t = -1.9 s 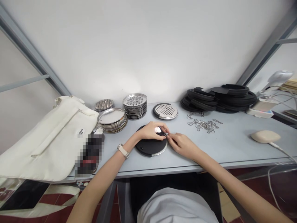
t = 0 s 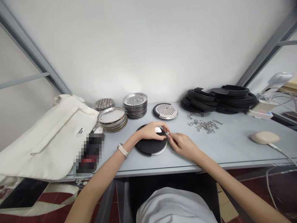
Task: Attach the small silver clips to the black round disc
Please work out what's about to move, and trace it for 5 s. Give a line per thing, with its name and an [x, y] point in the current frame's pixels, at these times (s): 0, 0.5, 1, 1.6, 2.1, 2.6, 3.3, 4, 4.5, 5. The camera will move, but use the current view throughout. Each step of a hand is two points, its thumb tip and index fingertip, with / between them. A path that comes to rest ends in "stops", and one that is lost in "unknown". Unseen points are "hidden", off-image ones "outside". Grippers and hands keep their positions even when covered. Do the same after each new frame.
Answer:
left hand: [164, 138]/[170, 132] [163, 139]/[162, 135] [164, 140]/[168, 132] [167, 139]/[165, 135] stops

